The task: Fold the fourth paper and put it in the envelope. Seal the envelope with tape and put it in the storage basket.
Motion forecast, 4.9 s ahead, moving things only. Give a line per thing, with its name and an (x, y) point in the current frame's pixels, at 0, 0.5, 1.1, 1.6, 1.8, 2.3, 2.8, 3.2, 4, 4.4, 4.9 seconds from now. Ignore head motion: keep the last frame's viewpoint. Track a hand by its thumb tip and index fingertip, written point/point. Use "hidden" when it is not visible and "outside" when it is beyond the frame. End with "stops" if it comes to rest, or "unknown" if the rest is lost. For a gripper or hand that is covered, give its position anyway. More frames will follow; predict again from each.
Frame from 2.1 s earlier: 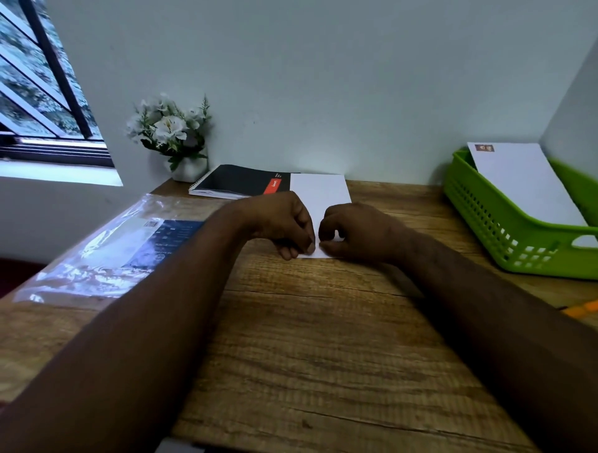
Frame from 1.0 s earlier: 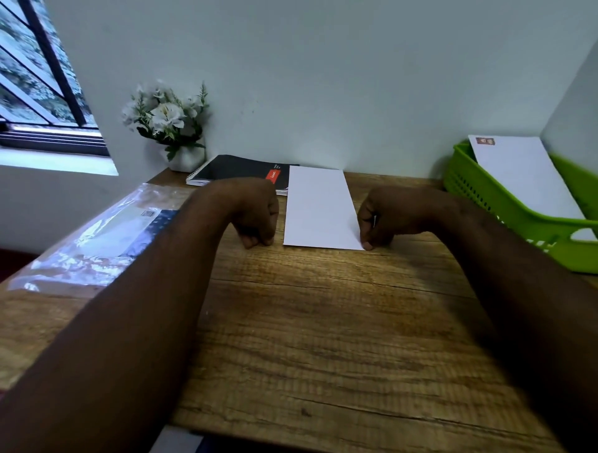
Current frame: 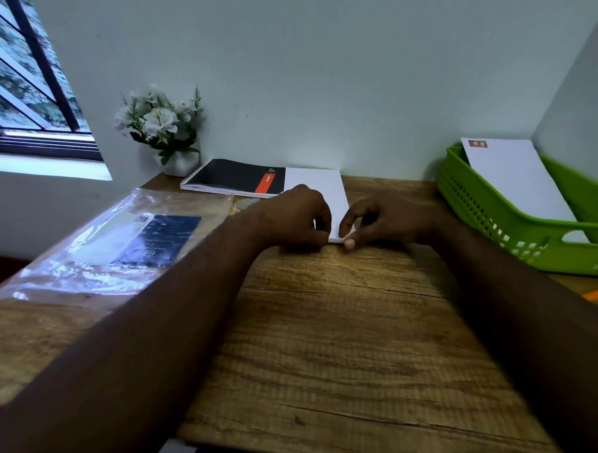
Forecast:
white envelope: (316, 201) (342, 185) (343, 223) (346, 230) (349, 231) (357, 236) (339, 237) (344, 237) stops
roll of patterned tape: (246, 205) (246, 205) (246, 205) (246, 205) (246, 205) (246, 205) (275, 179) (350, 197) (340, 190) (341, 191) (338, 194)
left hand: (323, 233)/(326, 236) (331, 194)/(343, 189) (285, 205)/(286, 196) (345, 224)/(335, 207) (345, 223)/(340, 208) (323, 210)/(315, 202) (279, 190)/(274, 191) (335, 219)/(342, 212) (339, 204)/(334, 192) (350, 208)/(348, 183) (346, 208)/(341, 201)
right hand: (341, 247)/(338, 237) (352, 191)/(353, 191) (358, 219)/(356, 201) (346, 229)/(344, 205) (345, 231)/(345, 206) (337, 240)/(344, 212) (330, 225)/(333, 209) (362, 194)/(360, 170) (353, 191)/(355, 177) (352, 191)/(354, 187) (350, 190)/(353, 191)

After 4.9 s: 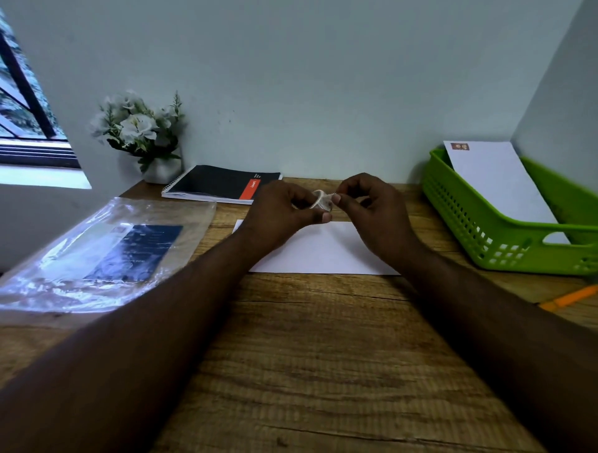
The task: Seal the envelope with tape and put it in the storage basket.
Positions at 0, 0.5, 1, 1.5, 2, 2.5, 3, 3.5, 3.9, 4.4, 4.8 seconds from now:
roll of patterned tape: (320, 202) (309, 197) (314, 206) (321, 214) (323, 209) (274, 189) (234, 203) (231, 208) stops
small piece of patterned tape: hidden hidden hidden hidden hidden (351, 190) (342, 200) (332, 199) (327, 198) (328, 241) (356, 213)
left hand: (330, 214)/(325, 207) (324, 208)/(313, 206) (329, 219)/(320, 213) (320, 198)/(325, 214) (318, 192)/(323, 197) (276, 183)/(275, 175) (238, 204)/(234, 197) (312, 191)/(307, 201) (321, 203)/(318, 208) (316, 241)/(317, 238) (335, 229)/(330, 204)
right hand: (334, 196)/(337, 197) (332, 197)/(334, 197) (333, 199)/(340, 195) (333, 201)/(347, 193) (335, 194)/(349, 191) (350, 186)/(364, 181) (341, 202)/(355, 193) (338, 199)/(346, 193) (332, 198)/(338, 195) (331, 235)/(343, 218) (359, 213)/(380, 198)

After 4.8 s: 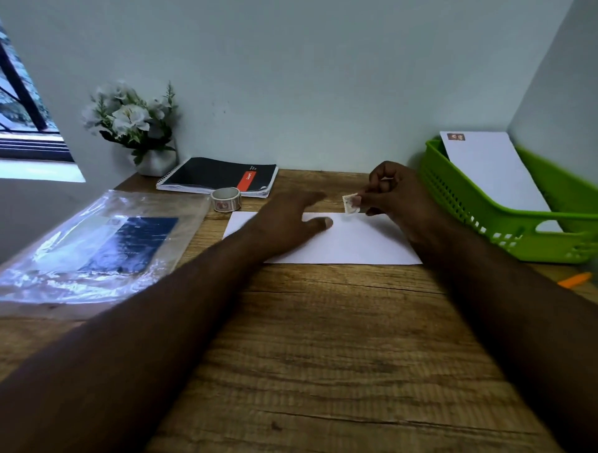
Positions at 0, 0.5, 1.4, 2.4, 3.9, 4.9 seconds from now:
white envelope: (316, 239) (297, 248) (296, 251) stops
small piece of patterned tape: (351, 204) (365, 207) (376, 227) (377, 228) (375, 232) (377, 234)
left hand: (330, 219)/(325, 195) (364, 245)/(352, 230) (370, 252)/(370, 226) (369, 247)/(376, 217) (368, 247)/(377, 233) (369, 248)/(378, 236)
right hand: (354, 204)/(375, 188) (369, 202)/(393, 189) (378, 224)/(394, 206) (382, 225)/(393, 206) (378, 231)/(388, 212) (381, 220)/(384, 208)

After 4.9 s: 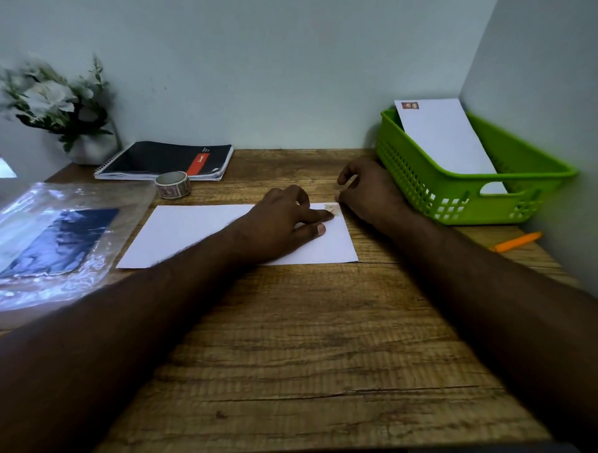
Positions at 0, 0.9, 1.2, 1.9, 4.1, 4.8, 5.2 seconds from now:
white envelope: (241, 234) (242, 234) (242, 234) (244, 231) (452, 137) stops
small piece of patterned tape: (333, 209) (333, 209) (333, 207) (334, 204) (400, 106) (409, 103) (409, 102)
left hand: (324, 224)/(335, 211) (326, 223)/(327, 204) (324, 224)/(311, 187) (324, 221)/(308, 174) (468, 113)/(474, 111) (475, 114)/(460, 125) (471, 123)/(458, 130)
right hand: (338, 195)/(340, 183) (334, 215)/(330, 180) (322, 207)/(326, 189) (327, 196)/(331, 191) (511, 143)/(511, 126) (534, 120)/(518, 125) (528, 125)/(515, 128)

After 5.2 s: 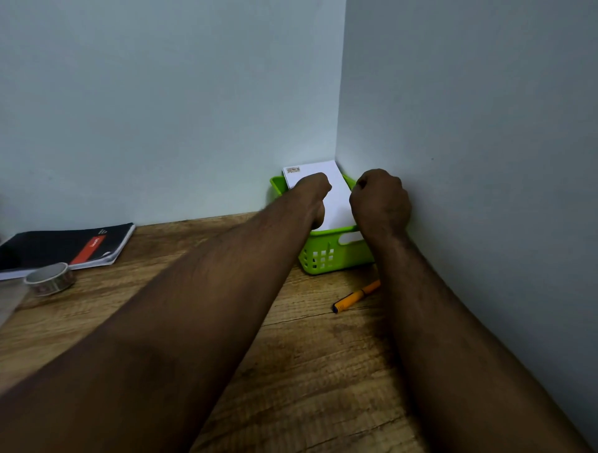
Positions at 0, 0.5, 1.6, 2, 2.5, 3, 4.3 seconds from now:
roll of patterned tape: (50, 279) (50, 279) (73, 265) (82, 260) (381, 294) (411, 319) hidden
left hand: (330, 188)/(325, 193) (330, 189)/(316, 159) outside (24, 289)/(30, 245) (348, 297)/(343, 257) (350, 300)/(348, 285) (347, 301)/(349, 287)
right hand: (369, 186)/(363, 189) (357, 169)/(352, 173) (19, 296)/(29, 280) (80, 270)/(81, 269) (368, 310)/(377, 277) (396, 326)/(415, 269) (395, 321)/(353, 288)

